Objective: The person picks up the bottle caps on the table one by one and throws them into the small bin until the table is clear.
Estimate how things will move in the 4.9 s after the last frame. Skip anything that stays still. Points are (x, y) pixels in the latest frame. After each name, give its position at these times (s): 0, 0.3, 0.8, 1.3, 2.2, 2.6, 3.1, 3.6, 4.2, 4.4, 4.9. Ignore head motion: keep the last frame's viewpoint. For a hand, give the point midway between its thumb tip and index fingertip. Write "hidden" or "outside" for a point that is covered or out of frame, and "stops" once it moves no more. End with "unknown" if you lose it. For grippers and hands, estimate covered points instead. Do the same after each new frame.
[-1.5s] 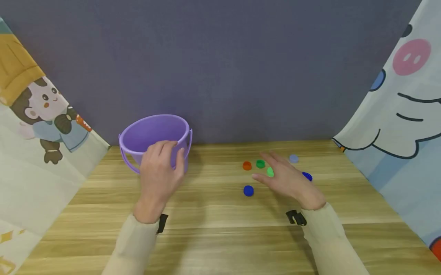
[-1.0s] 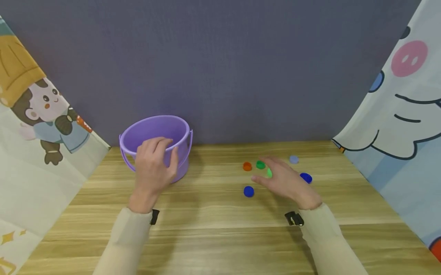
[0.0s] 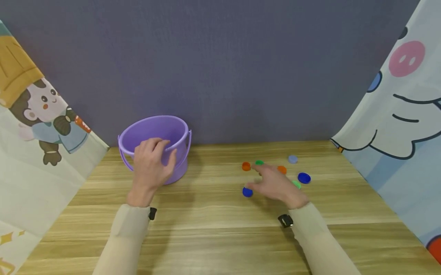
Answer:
purple plastic bucket: (155, 147) (155, 147) (155, 147) (155, 148) (155, 148) (157, 148) (158, 148) (161, 149) (165, 149) stops
dark blue bottle cap: (247, 192) (247, 192) (247, 192) (247, 192) (247, 191) (248, 191) (249, 191) (250, 188) (250, 188) (250, 187) (253, 184)
left hand: (172, 147) (172, 148) (170, 149) (168, 151) (168, 151) (169, 151) (170, 152) (173, 152) (176, 153) (177, 154) (180, 154)
right hand: (251, 176) (250, 178) (250, 183) (250, 188) (249, 196) (249, 196) (251, 195) (252, 192) (252, 192) stops

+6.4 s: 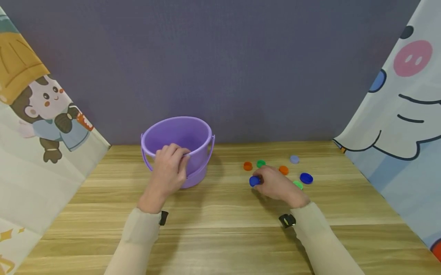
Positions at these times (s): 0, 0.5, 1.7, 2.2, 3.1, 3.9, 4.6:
purple plastic bucket: (178, 150) (180, 150) (187, 152) (190, 153) (197, 151) (201, 155) (209, 157)
dark blue bottle cap: (255, 180) (254, 178) (253, 173) (252, 170) (253, 162) (254, 158) (256, 156)
left hand: (190, 155) (192, 155) (199, 159) (202, 160) (207, 159) (209, 165) (216, 169)
right hand: (256, 185) (256, 182) (255, 177) (255, 173) (255, 165) (255, 162) (257, 159)

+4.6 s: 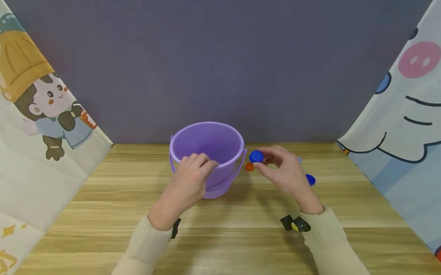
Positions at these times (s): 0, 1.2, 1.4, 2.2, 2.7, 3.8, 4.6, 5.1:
purple plastic bucket: (208, 157) (219, 154) (219, 154) (210, 168) (210, 169) (212, 169) (222, 154) (219, 158)
dark blue bottle cap: (256, 157) (260, 147) (260, 146) (249, 158) (245, 153) (241, 148) hidden hidden
left hand: (216, 170) (227, 168) (227, 168) (219, 185) (220, 185) (221, 184) (230, 169) (228, 173)
right hand: (257, 160) (262, 149) (262, 149) (251, 162) (246, 156) (241, 149) (252, 133) (256, 136)

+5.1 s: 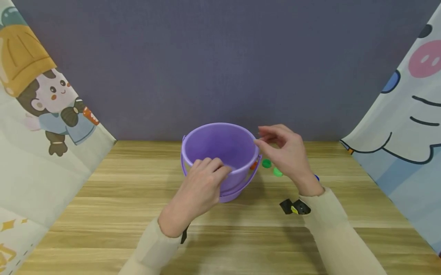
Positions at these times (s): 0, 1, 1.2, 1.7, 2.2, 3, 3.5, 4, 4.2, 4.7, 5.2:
purple plastic bucket: (220, 159) (216, 164) (214, 164) (214, 164) (213, 163) (214, 163) (213, 164) (213, 164) (213, 163) (216, 164) (218, 160)
left hand: (229, 175) (223, 182) (221, 182) (222, 182) (221, 181) (222, 181) (221, 181) (221, 181) (221, 181) (224, 181) (227, 177)
right hand: (259, 137) (272, 145) (271, 145) (271, 147) (267, 149) (262, 153) (258, 157) (254, 163) (252, 166) stops

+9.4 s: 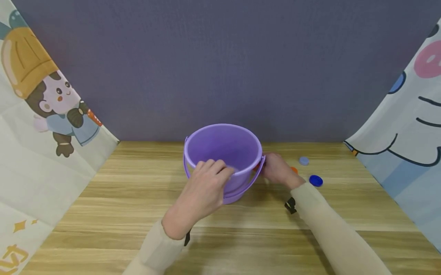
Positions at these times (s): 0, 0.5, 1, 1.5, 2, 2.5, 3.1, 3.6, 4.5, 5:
orange bottle cap: (257, 167) (259, 164) (261, 163) (263, 158) (264, 156) (265, 152) (266, 151) (266, 151) (267, 148) (267, 146)
right hand: (256, 167) (259, 165) (263, 164) (263, 159) (263, 156) (265, 154) (267, 153) (268, 152) (269, 150) (269, 148)

